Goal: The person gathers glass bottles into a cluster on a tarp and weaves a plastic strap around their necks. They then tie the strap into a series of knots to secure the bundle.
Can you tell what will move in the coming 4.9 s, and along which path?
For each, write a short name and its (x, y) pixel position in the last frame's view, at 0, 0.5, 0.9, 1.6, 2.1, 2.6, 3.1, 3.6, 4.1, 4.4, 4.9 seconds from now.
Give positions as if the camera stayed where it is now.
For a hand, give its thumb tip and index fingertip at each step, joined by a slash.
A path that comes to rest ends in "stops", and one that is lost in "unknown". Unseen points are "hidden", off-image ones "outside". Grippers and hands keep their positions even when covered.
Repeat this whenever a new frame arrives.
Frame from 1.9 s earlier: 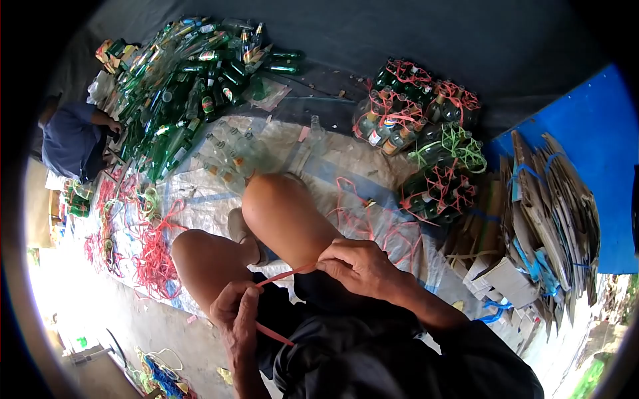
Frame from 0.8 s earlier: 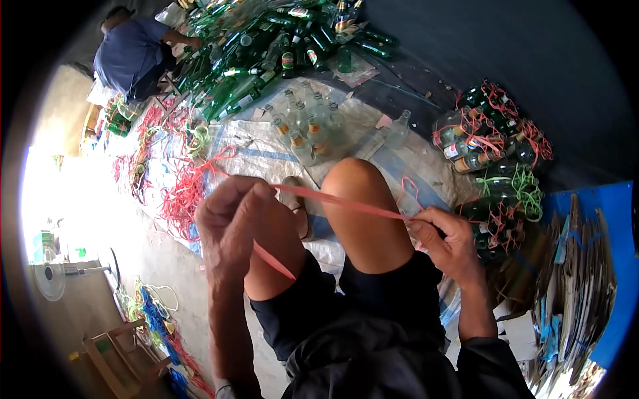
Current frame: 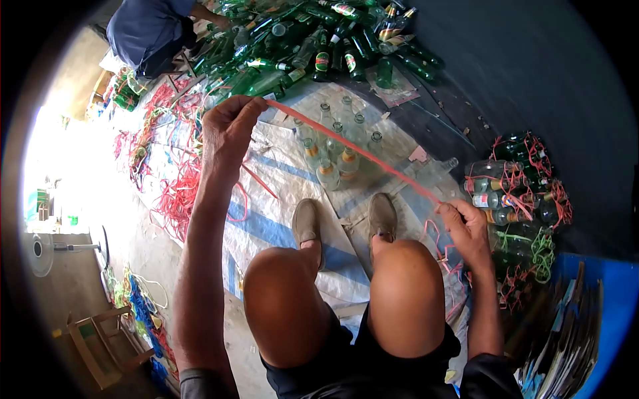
red plastic strap: (357, 150) (344, 88) (339, 108) (361, 127) (370, 135) (377, 154) (373, 166) (371, 166) (367, 169) (410, 188) (409, 193)
left hand: (260, 100)/(265, 108) (276, 87)/(278, 93) (285, 118)/(286, 121) (297, 147)/(297, 151) (299, 153)/(301, 157) (302, 162)/(305, 169) (308, 170)/(309, 176) (326, 185)/(313, 172) (329, 186)/(316, 173) (327, 188)/(316, 172) (320, 189)/(314, 173)
right hand: (443, 207)/(439, 212) (399, 103)/(395, 112) (374, 110)/(375, 117) (375, 134)/(374, 142) (379, 140)/(381, 148) (384, 161)/(383, 160) (371, 169)/(375, 161) (368, 171)/(376, 165) (364, 173)/(373, 165) (363, 174)/(372, 167) (359, 176)/(366, 182)

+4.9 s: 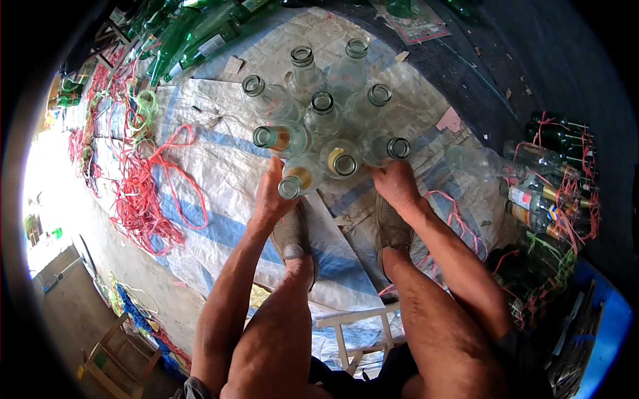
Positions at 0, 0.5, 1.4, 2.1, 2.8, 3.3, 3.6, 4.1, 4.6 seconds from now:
red plastic strap: (444, 197) (440, 202) (432, 199) (271, 156) (307, 200) (332, 197) (342, 186) (350, 187) (365, 186)
left hand: (304, 182)/(291, 157) (299, 182)/(287, 148) (291, 182)/(283, 160) (291, 181)/(283, 169) (316, 206)/(328, 211) (354, 203)/(365, 210) (376, 185)/(386, 189) (389, 186)/(400, 191) (388, 185)/(396, 189)
right hand: (366, 162)/(376, 168) (365, 176)/(370, 171) (364, 174)/(373, 180) (374, 175)/(383, 171) (387, 183)/(388, 180) (401, 195)/(403, 200) (406, 206)/(407, 216) (400, 211)/(391, 218) (414, 182)/(405, 185)

